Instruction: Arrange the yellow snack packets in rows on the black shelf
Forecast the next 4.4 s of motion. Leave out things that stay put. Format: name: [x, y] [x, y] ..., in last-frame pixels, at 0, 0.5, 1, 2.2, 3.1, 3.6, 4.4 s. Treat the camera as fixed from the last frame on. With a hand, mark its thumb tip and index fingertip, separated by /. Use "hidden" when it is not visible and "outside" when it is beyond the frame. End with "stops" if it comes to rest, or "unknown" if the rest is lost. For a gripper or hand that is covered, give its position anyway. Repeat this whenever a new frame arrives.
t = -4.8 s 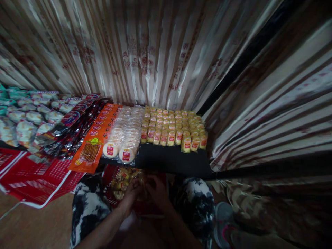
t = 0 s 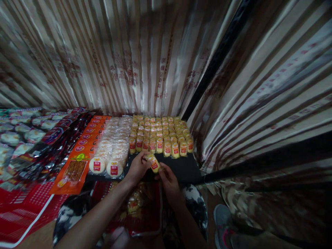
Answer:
yellow snack packet: [154, 163] [160, 151] stops
yellow snack packet: hidden hidden hidden hidden hidden [128, 188] [125, 199]
left hand: [151, 161]/[150, 155] [160, 149]/[159, 142] [160, 152]/[157, 142] unknown
right hand: [160, 168]/[159, 165] [167, 159]/[167, 151] [168, 161]/[166, 151] [139, 179]/[140, 175] unknown

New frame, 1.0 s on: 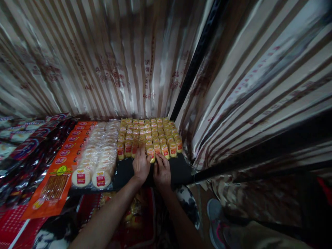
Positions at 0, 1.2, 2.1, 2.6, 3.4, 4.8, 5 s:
yellow snack packet: hidden hidden hidden [118, 197] [114, 211] [117, 210] [118, 204]
right hand: [157, 164]/[155, 154] [130, 185]/[131, 181] unknown

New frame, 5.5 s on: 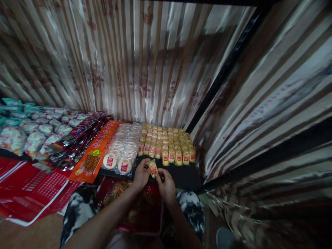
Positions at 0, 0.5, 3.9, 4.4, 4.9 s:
yellow snack packet: [153, 169] [160, 159] [158, 156] stops
left hand: [150, 169]/[150, 161] [157, 156]/[157, 149] unknown
right hand: [157, 174]/[156, 172] [166, 166]/[164, 160] unknown

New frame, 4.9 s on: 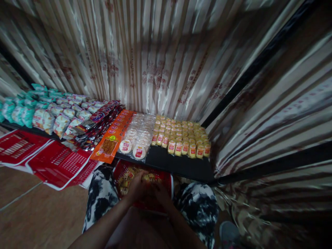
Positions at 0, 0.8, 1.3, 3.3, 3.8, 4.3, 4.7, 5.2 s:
yellow snack packet: [149, 178] [163, 153] [164, 148] stops
left hand: [143, 181]/[147, 174] [161, 159]/[161, 150] [161, 155]/[161, 147] unknown

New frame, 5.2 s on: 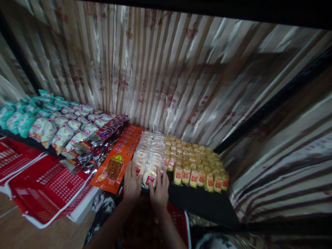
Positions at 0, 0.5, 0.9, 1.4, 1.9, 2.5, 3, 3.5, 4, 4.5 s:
left hand: [140, 173]/[134, 162] [139, 165]/[135, 157] [140, 164]/[134, 154] [140, 165]/[134, 155] [138, 166]/[132, 155] [138, 167]/[131, 156] [140, 169]/[133, 157] [145, 176]/[139, 162] [148, 179]/[144, 164] [149, 179]/[144, 166]

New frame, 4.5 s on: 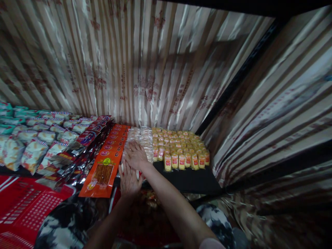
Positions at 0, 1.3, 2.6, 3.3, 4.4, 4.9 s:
left hand: [141, 173]/[135, 162] [144, 172]/[135, 160] [142, 173]/[135, 160] [143, 173]/[134, 160] [131, 170]/[126, 161] [133, 170]/[126, 159]
right hand: [125, 155]/[126, 148] [124, 144]/[126, 143] [143, 162]/[142, 152] [147, 177]/[152, 169] stops

